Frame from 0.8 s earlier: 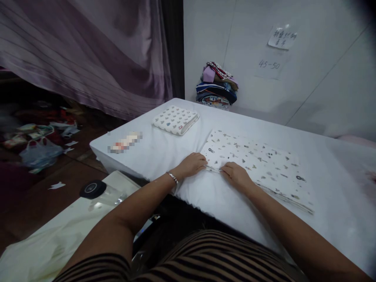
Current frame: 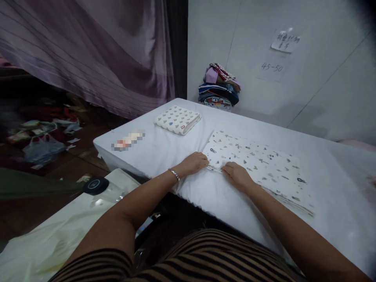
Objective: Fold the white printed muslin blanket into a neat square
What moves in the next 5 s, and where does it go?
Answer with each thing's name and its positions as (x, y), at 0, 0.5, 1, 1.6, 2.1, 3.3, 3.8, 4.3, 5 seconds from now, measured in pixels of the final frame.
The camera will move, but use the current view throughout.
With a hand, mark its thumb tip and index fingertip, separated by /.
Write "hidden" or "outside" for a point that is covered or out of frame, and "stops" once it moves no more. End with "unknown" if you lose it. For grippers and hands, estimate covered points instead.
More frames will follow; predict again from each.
white muslin blanket with small plant prints: (257, 165) (257, 165) (258, 165) (258, 165) (258, 165) (258, 166) (257, 166) (249, 160) (249, 160)
left hand: (208, 164)/(208, 166) (207, 166)/(207, 166) (208, 168)/(207, 167) (207, 165)/(207, 165) (204, 163)/(206, 164) (209, 170)/(210, 163) (216, 159)/(214, 150) (223, 148)/(217, 140) (225, 138)/(220, 132)
right hand: (223, 170)/(222, 172) (222, 172)/(222, 172) (223, 171)/(222, 172) (221, 172)/(221, 172) (221, 171)/(222, 172) (228, 173)/(221, 170) (232, 176)/(225, 170) (268, 173)/(266, 166) (280, 158)/(282, 154)

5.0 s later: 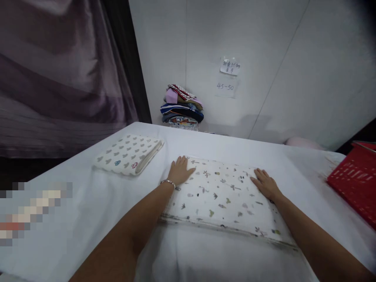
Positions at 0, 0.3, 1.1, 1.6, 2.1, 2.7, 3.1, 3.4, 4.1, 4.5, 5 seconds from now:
left hand: (194, 169)/(188, 160) (193, 174)/(188, 163) (208, 226)/(211, 214) (212, 225)/(214, 220) (211, 224)/(214, 219) (209, 225)/(212, 221) (211, 225)/(212, 222) (221, 226)/(220, 226) (219, 222)/(222, 225) (220, 224)/(222, 226) (221, 226)/(220, 228)
right hand: (253, 178)/(254, 171) (257, 192)/(258, 181) (297, 244)/(286, 234) (306, 241)/(297, 235) (290, 235)/(301, 249) (283, 236)/(278, 233) (263, 235)/(256, 229) (253, 230)/(246, 228) (255, 232)/(247, 227) (253, 231)/(247, 228) (255, 235)/(248, 232)

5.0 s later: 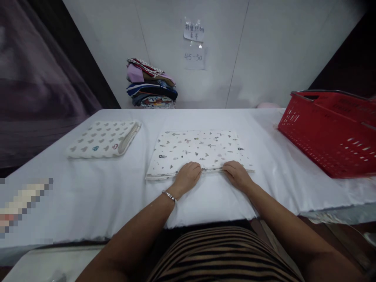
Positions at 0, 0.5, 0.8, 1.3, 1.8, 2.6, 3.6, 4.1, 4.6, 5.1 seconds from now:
left hand: (200, 171)/(201, 174) (202, 173)/(202, 173) (201, 172)/(202, 172) (201, 172)/(202, 172) (201, 171)/(202, 171) (198, 172)/(201, 173) (164, 177)/(166, 178) (157, 178)/(160, 176) (156, 176)/(157, 178) (157, 181)/(158, 180)
right hand: (225, 170)/(221, 170) (226, 172)/(221, 170) (243, 172)/(237, 169) (253, 166)/(249, 167) (248, 165)/(252, 170) (246, 163)/(251, 169) (233, 166)/(231, 160) (189, 174)/(187, 177) (182, 173)/(183, 177) (182, 177)/(180, 177)

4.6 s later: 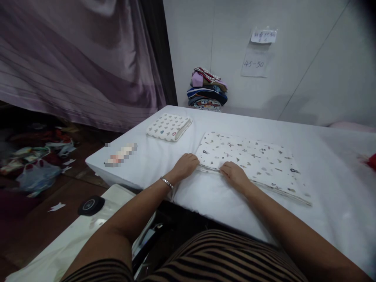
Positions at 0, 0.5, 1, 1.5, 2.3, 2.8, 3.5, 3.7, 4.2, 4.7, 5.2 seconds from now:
white muslin blanket with small plant prints: (248, 161) (249, 161) (245, 157) (246, 158) (240, 154) (240, 154) (241, 152) (241, 151) stops
left hand: (198, 164)/(198, 166) (198, 169)/(199, 169) (198, 155)/(193, 154) (198, 157)/(195, 157) (215, 151)/(210, 143) (217, 141)/(214, 133) (215, 133)/(213, 130) (216, 133)/(213, 132) (215, 131)/(213, 131) (218, 152)/(218, 144) (214, 162)/(215, 152)
right hand: (220, 170)/(219, 174) (220, 173)/(217, 173) (212, 178)/(211, 165) (220, 165)/(219, 160) (226, 168)/(225, 159) (261, 147)/(265, 141) (281, 147)/(283, 145) (280, 147)/(284, 147) (279, 140)/(282, 137) (287, 157)/(296, 152) (297, 177)/(300, 170)

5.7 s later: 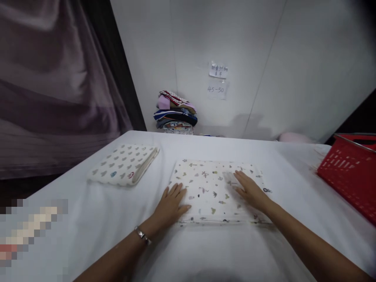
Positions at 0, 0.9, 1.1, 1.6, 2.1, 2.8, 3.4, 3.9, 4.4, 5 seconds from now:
white muslin blanket with small plant prints: (219, 189) (219, 189) (219, 189) (219, 189) (219, 189) (227, 198) stops
left hand: (188, 206)/(187, 190) (189, 208)/(185, 190) (189, 208)/(185, 190) (190, 207)/(186, 190) (190, 205)/(187, 189) (187, 219)/(188, 218) (186, 219)/(185, 221) (185, 228)/(187, 221) (180, 222)/(181, 220) (173, 222)/(176, 218)
right hand: (234, 187)/(232, 175) (191, 172)/(195, 163) (181, 172)/(184, 163) (189, 197)/(190, 185) (287, 227)/(281, 211) (227, 221)/(221, 219) (222, 215)/(221, 219) (221, 225)/(216, 219) (221, 224)/(217, 220) (219, 223)/(215, 220)

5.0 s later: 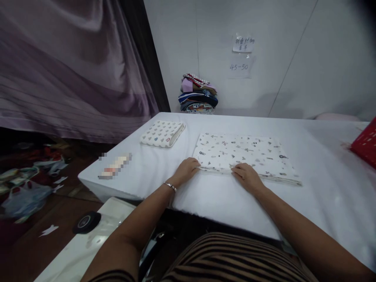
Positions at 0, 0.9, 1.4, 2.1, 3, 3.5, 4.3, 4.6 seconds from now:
white muslin blanket with small plant prints: (242, 155) (243, 156) (243, 156) (242, 156) (234, 152) (234, 152) (236, 153) (237, 154)
left hand: (199, 169)/(201, 167) (198, 168)/(199, 168) (196, 169)/(196, 171) (195, 168)/(195, 168) (192, 166)/(196, 165) (195, 166)/(197, 165) (196, 160)/(194, 164) (194, 161)/(189, 157)
right hand: (234, 172)/(231, 172) (216, 170)/(214, 171) (211, 169)/(210, 172) (213, 170)/(209, 170) (283, 180)/(275, 176) (293, 173)/(297, 181) (295, 177)/(298, 182) (295, 179)/(299, 185)

